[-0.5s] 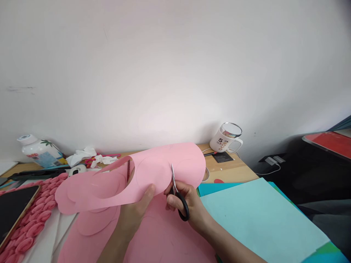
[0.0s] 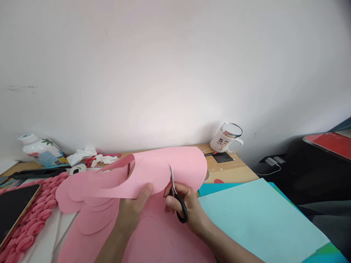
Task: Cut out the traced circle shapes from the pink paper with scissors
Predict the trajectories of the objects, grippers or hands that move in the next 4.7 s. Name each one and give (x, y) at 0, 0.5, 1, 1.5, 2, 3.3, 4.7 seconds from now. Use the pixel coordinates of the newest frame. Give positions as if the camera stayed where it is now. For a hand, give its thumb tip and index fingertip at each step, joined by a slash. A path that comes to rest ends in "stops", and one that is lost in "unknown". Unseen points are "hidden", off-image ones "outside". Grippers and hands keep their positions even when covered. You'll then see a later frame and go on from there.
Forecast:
pink paper sheet with traced circles: (156, 171) (157, 173) (158, 171) (157, 172) (159, 171) (165, 172) (168, 166)
left hand: (151, 181)/(148, 172) (159, 184)/(158, 183) (160, 186)/(156, 175) (159, 186)/(159, 187) (157, 184)/(155, 180) (162, 189)/(163, 193) (160, 188)/(161, 187)

